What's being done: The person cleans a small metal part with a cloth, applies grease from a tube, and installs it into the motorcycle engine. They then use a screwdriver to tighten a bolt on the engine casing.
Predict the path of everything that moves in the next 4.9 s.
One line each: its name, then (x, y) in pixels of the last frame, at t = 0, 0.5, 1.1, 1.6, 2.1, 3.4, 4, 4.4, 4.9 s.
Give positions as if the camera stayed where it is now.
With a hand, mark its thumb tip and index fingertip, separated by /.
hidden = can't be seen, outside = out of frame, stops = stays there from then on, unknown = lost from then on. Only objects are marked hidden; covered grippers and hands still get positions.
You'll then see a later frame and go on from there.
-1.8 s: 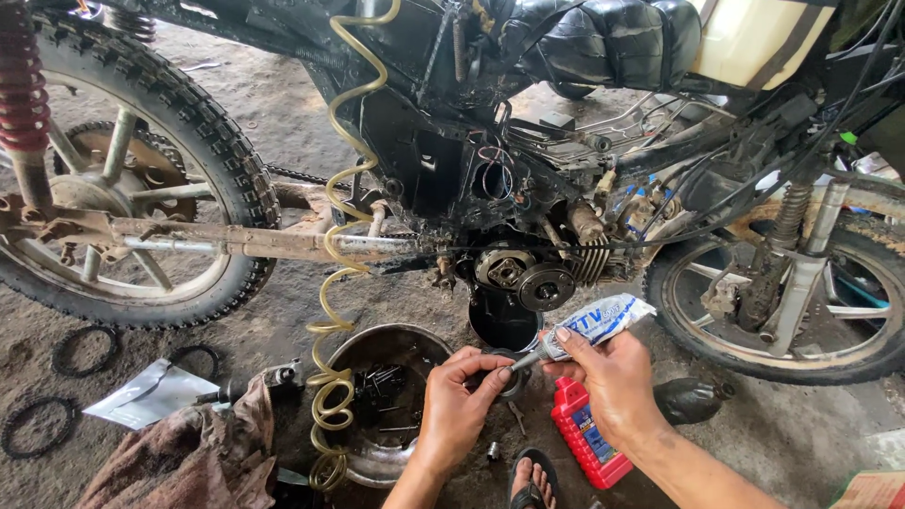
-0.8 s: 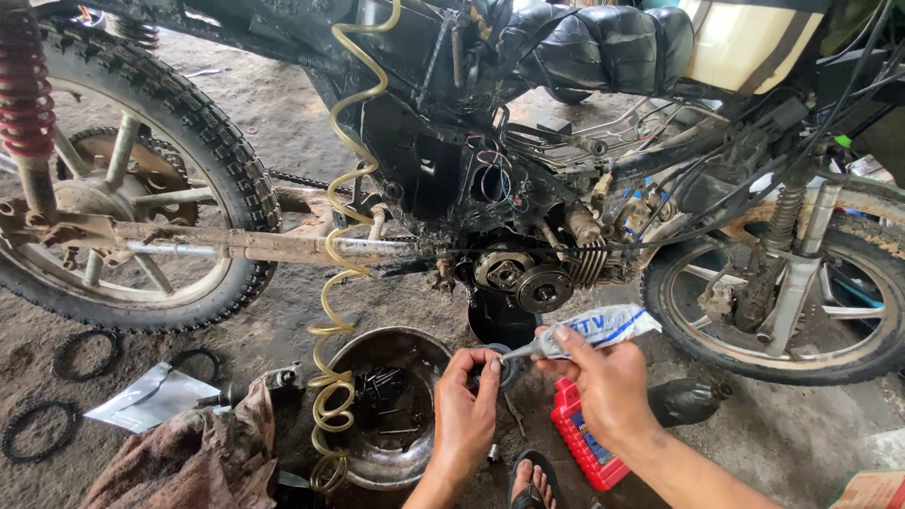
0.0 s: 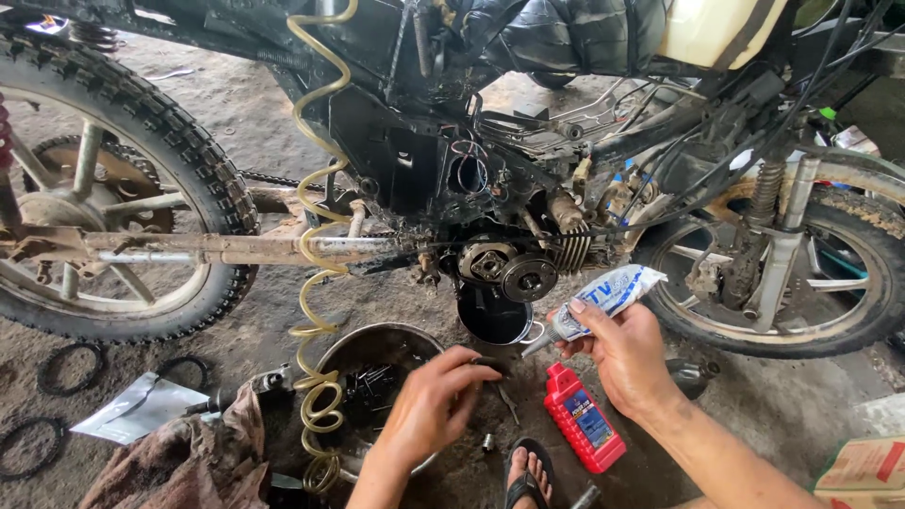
white and blue RTV sealant tube: (605, 298) (605, 299) (574, 355) (566, 371) (561, 380) (555, 389) stops
left hand: (482, 403)/(492, 382) (473, 374)/(468, 341) (495, 387)/(494, 373) (495, 385)/(493, 372) (489, 381)/(487, 368) (482, 365)/(469, 335) (485, 364)/(479, 357) (491, 370)/(483, 353) (489, 367)/(483, 360)
right hand: (583, 303)/(572, 306) (570, 324)/(563, 315) (529, 375)/(534, 362) (532, 380)/(527, 368) (539, 385)/(530, 369) (532, 398)/(524, 377) (538, 391)/(533, 371) stops

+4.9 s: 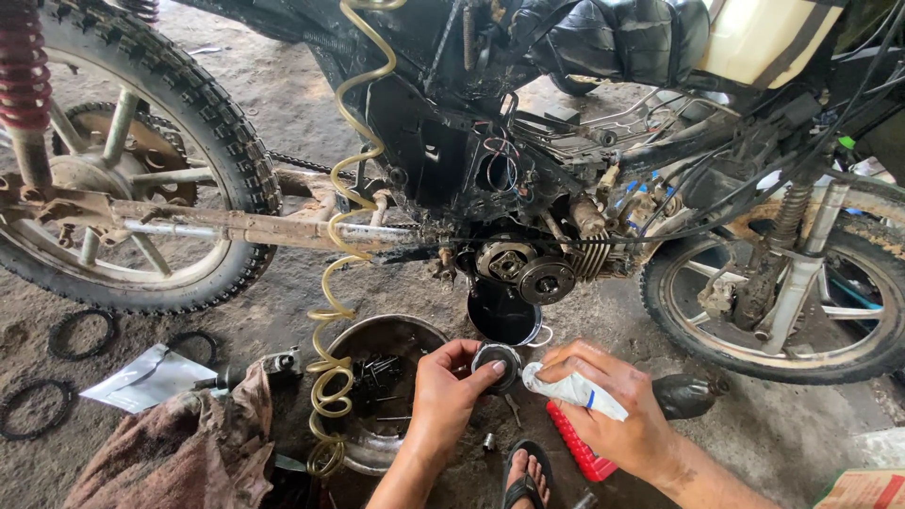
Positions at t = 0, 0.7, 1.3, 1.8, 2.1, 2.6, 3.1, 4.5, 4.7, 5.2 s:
white and blue RTV sealant tube: (575, 390) (580, 386) (587, 371) (592, 362) (580, 369) (577, 377) (575, 383) (565, 400) (569, 390) (571, 385)
left hand: (501, 366)/(494, 358) (502, 370)/(493, 359) (501, 367)/(487, 358) (499, 367)/(492, 345) (500, 366)/(493, 352) (500, 364)/(492, 354) (498, 365)/(491, 354) (493, 360)/(473, 358) (496, 363)/(475, 359) (505, 373)/(492, 363)
right hand: (556, 393)/(550, 372) (556, 390)/(550, 364) (553, 372)/(553, 351) (564, 365)/(559, 350) (560, 372)/(554, 355) (560, 380)/(550, 361) (562, 388)/(550, 364) (553, 398)/(541, 373) (556, 394)/(545, 367) (558, 387)/(552, 363)

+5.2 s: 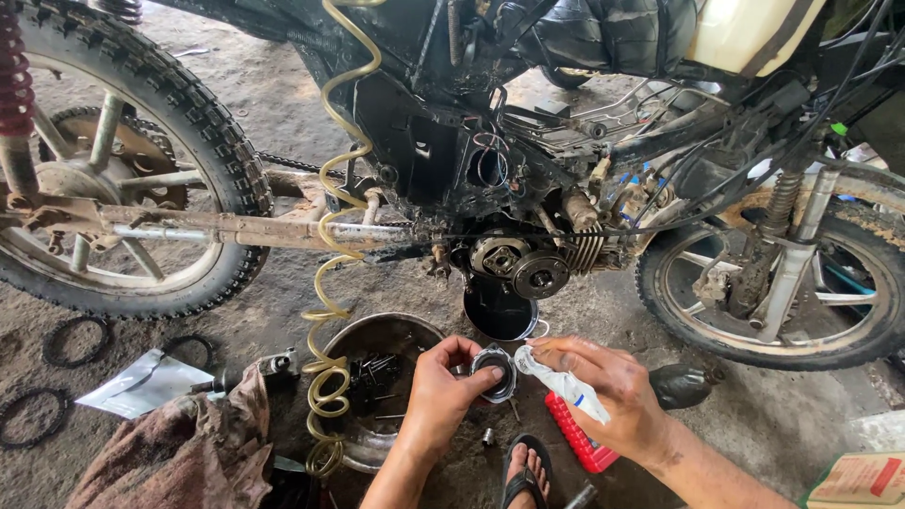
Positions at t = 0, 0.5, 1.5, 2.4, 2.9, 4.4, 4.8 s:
white and blue RTV sealant tube: (564, 383) (663, 282) hidden hidden hidden hidden hidden
small round metal cover: (492, 375) (484, 369) (301, 204) (382, 355) (479, 365) (489, 355) (485, 349)
dirty pinkish-brown rag: (182, 451) (182, 451) (182, 451) (546, 488) (551, 370) (557, 311) (531, 331)
left hand: (498, 372)/(485, 363) (491, 371)/(486, 356) (298, 209)/(287, 185) (386, 353)/(380, 335) (478, 360)/(473, 351) (490, 350)/(485, 345) (484, 346)/(480, 340)
right hand: (551, 385)/(544, 361) (637, 289)/(635, 269) (426, 474)/(401, 456) (547, 493)/(488, 469) (560, 324)/(565, 312) (566, 272)/(564, 269) (530, 294)/(535, 291)

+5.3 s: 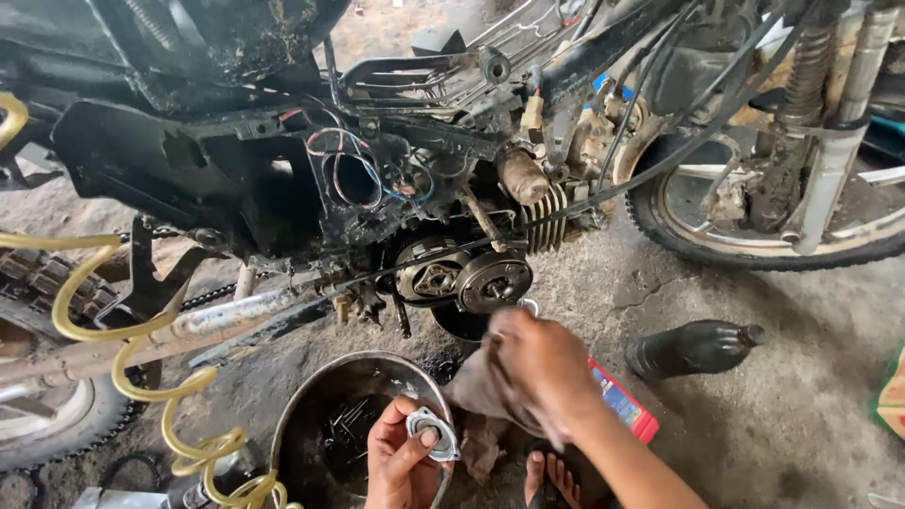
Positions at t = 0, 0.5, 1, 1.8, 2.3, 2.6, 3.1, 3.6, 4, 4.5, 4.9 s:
small round metal cover: (431, 436) (454, 405) (510, 399) (509, 306) (487, 289) (490, 288) (486, 288) (490, 288) (491, 286) stops
dirty pinkish-brown rag: (495, 389) (623, 483) (571, 474) stops
left hand: (432, 430)/(421, 420) (453, 405)/(444, 392) (512, 398)/(500, 347) (442, 385)/(434, 359) (430, 393)/(431, 379) (431, 395)/(431, 384) (433, 399)/(434, 390) (435, 402)/(437, 392) (437, 402)/(438, 392) (443, 401)/(443, 391) (447, 402)/(447, 391)
right hand: (514, 329)/(507, 324) (666, 440)/(671, 432) (541, 413)/(518, 390) (500, 331)/(532, 301) (482, 310)/(514, 276) (484, 309)/(512, 274) (480, 313)/(507, 275) (482, 311)/(508, 275) stops

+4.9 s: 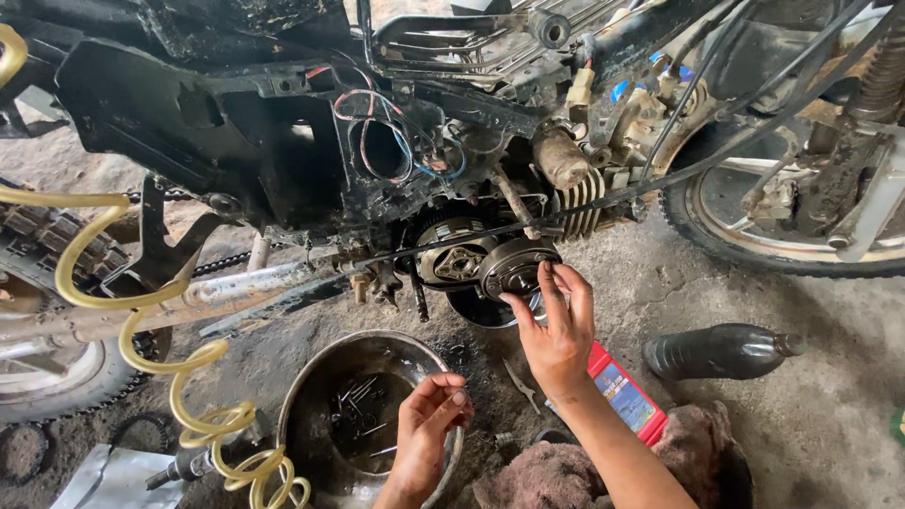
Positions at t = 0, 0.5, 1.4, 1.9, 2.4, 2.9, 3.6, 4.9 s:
small round metal cover: (522, 276) (517, 273) (522, 294) stops
left hand: (461, 394)/(462, 382) (461, 397)/(463, 385) (432, 401)/(434, 392) (340, 422)/(345, 417) (358, 440)/(364, 436) (377, 434)/(370, 443) (376, 434)/(379, 431) (352, 432)/(353, 428)
right hand: (505, 298)/(541, 262) (502, 295)/(537, 261) (544, 339)/(545, 335) (510, 482)/(514, 470) (495, 482)/(500, 472) (490, 479)/(496, 471) (492, 479)/(498, 470) (498, 476)/(502, 467)

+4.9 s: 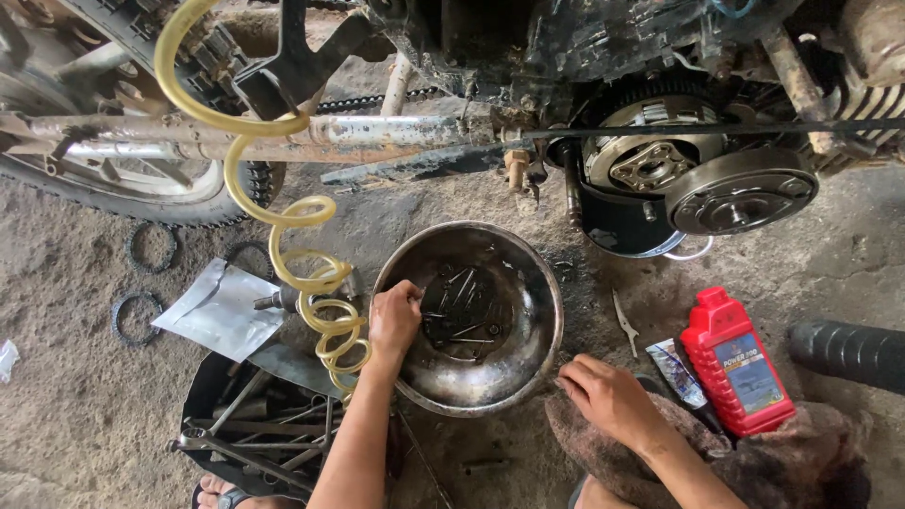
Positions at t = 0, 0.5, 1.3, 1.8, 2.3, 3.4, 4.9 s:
small dark screws: (423, 301) (432, 314) hidden hidden hidden (47, 402) (73, 391)
left hand: (416, 297)/(417, 293) (416, 310)/(422, 309) (458, 299)/(461, 299) (452, 324)/(477, 321) outside (24, 399)/(12, 383) (57, 385)/(47, 371)
right hand: (560, 384)/(566, 377) (561, 382)/(567, 375) (572, 382)/(573, 371) (601, 354)/(603, 341) (383, 457)/(382, 431) (269, 430)/(268, 401) (306, 448)/(306, 435)

